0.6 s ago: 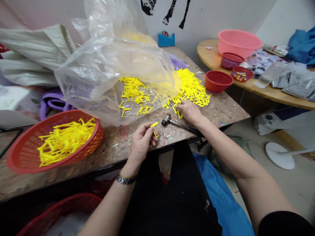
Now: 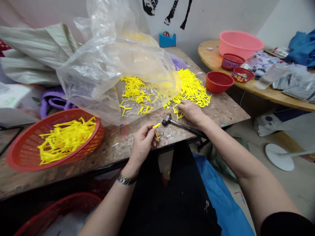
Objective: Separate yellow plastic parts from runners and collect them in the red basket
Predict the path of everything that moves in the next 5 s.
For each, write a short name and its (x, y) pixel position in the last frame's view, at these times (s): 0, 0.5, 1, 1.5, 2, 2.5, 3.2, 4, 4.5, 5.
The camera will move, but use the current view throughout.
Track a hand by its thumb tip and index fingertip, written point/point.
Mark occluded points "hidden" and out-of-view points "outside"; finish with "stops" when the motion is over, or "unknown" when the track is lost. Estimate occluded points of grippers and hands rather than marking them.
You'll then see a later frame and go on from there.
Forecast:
yellow plastic branched piece: (156, 128) (157, 129) (172, 138) (175, 143) (175, 142) (177, 143) (178, 146) (180, 148) stops
yellow plastic stick: hidden (188, 105) (177, 128) (179, 137) (183, 138) (184, 138) (183, 142) (184, 143) stops
left hand: (158, 128)/(157, 128) (159, 128)/(158, 129) (174, 137)/(174, 136) (177, 142)/(177, 141) (177, 142)/(176, 142) (181, 144)/(179, 143) (181, 145)/(181, 145) (183, 147)/(183, 148) (184, 147)/(183, 151) (184, 147)/(185, 152)
right hand: (180, 110)/(179, 111) (184, 110)/(184, 103) (181, 125)/(185, 125) (182, 139)/(179, 141) (187, 142)/(181, 140) (188, 144)/(181, 137) (187, 147)/(180, 141) (189, 148)/(182, 141) stops

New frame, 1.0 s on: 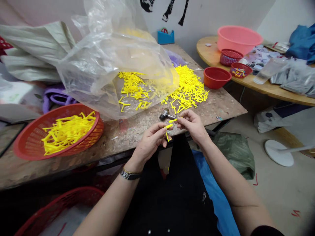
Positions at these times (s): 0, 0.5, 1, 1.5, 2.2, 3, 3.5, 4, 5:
yellow plastic branched piece: (168, 130) (170, 134) (170, 134) (172, 135) (174, 138) (176, 140) (176, 141) (178, 141) (169, 130)
yellow plastic stick: (173, 121) (174, 130) (178, 131) (179, 131) (178, 135) (180, 135) (180, 136) (182, 137) (174, 130)
left hand: (169, 129)/(169, 128) (172, 133)/(172, 133) (172, 134)/(171, 134) (176, 136)/(174, 136) (176, 137)/(177, 138) (178, 139)/(178, 140) (179, 139)/(179, 143) (179, 140)/(181, 144) (168, 135)/(168, 139)
right hand: (176, 118)/(180, 118) (177, 131)/(175, 133) (182, 134)/(177, 133) (184, 136)/(177, 130) (182, 139)/(175, 133) (184, 140)/(177, 134) (184, 142)/(177, 135) (185, 142)/(179, 135) (187, 134)/(183, 130)

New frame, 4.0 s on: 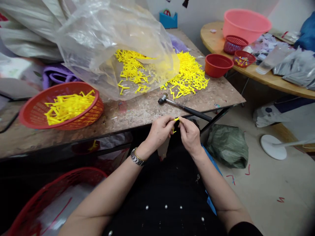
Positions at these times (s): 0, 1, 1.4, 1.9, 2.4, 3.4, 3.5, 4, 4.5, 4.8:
small black-handled mallet: (186, 109) (186, 109) (184, 108) (185, 109) (182, 112) (185, 110) (185, 108) (179, 108) stops
yellow plastic branched piece: (174, 123) (166, 111) (160, 107) (160, 105) (162, 106) (163, 106) (161, 105) (83, 83) hidden hidden
yellow plastic stick: (178, 119) (170, 111) (163, 110) (162, 108) (163, 110) (163, 109) (162, 109) (88, 90) hidden hidden
left hand: (175, 121)/(177, 125) (164, 116)/(165, 120) (157, 109)/(158, 111) (156, 106)/(156, 109) (157, 107)/(157, 111) (157, 108)/(158, 111) (156, 108)/(157, 111) (79, 88)/(84, 91) (134, 87)/(134, 81) (142, 90)/(144, 92)
right hand: (181, 124)/(175, 118) (183, 116)/(179, 113) (184, 111)/(184, 109) (187, 112)/(183, 112) (185, 117)/(180, 111) (187, 115)/(183, 108) (188, 114)/(185, 107) (182, 110)/(179, 106) stops

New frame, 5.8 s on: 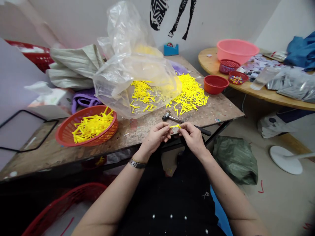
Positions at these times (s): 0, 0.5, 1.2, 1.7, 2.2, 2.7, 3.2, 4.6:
yellow plastic branched piece: (175, 127) (173, 130) (166, 122) (168, 121) (167, 118) (171, 113) (177, 122) (178, 118)
yellow plastic stick: hidden hidden hidden (176, 111) (175, 113) (177, 111) (181, 120) (184, 114)
left hand: (172, 128)/(171, 128) (174, 129)/(176, 129) (168, 120)/(166, 124) (170, 119)/(168, 123) (171, 116)/(168, 121) (173, 112)/(171, 115) (179, 120)/(179, 124) (180, 117)/(178, 121)
right hand: (180, 129)/(178, 130) (177, 129)/(174, 131) (176, 112)/(178, 113) (179, 112)/(180, 113) (180, 112)/(180, 115) (182, 113)/(181, 116) (182, 119)/(181, 121) (187, 117)/(182, 116)

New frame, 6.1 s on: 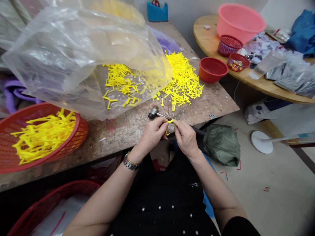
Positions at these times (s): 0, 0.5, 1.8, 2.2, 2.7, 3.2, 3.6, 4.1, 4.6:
yellow plastic branched piece: (169, 125) (166, 119) (154, 115) (153, 116) (153, 115) (154, 116) (150, 115) (70, 103) hidden
yellow plastic stick: (172, 121) (172, 120) (155, 118) (154, 118) (154, 117) (155, 118) (151, 120) (80, 113) hidden
left hand: (169, 123)/(169, 127) (169, 123)/(168, 125) (150, 116)/(151, 118) (149, 117)/(152, 118) (148, 118)/(151, 120) (148, 118)/(152, 120) (145, 118)/(149, 118) (67, 111)/(74, 109) (64, 109)/(71, 108)
right hand: (176, 127)/(170, 121) (175, 124)/(172, 118) (176, 129)/(171, 123) (176, 129)/(171, 122) (177, 129)/(173, 119) (177, 129)/(172, 120) (181, 125)/(177, 116) (173, 125)/(170, 118) (168, 107)/(165, 106)

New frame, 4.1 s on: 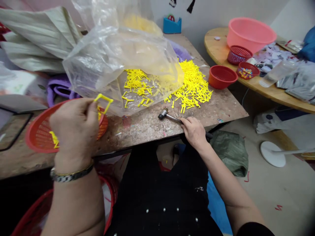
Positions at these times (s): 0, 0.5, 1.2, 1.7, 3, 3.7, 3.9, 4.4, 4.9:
yellow plastic stick: hidden hidden hidden (166, 114) (172, 124) (173, 132) (173, 132) (173, 135) (177, 125)
left hand: (99, 105)/(103, 104) (98, 103)/(102, 103) (160, 118)/(163, 118) (165, 116)/(165, 122) (157, 106)/(160, 106) (145, 98)/(146, 100) (144, 99)/(146, 101) (144, 97)/(145, 99) (150, 97)/(152, 100)
right hand: (182, 125)/(180, 119) (179, 108)/(176, 108) (175, 100)/(173, 101) (172, 111)/(171, 114) (175, 126)/(173, 127) (176, 134)/(173, 134) (176, 135)/(173, 135) (176, 137)/(173, 138) (179, 130)/(176, 125)

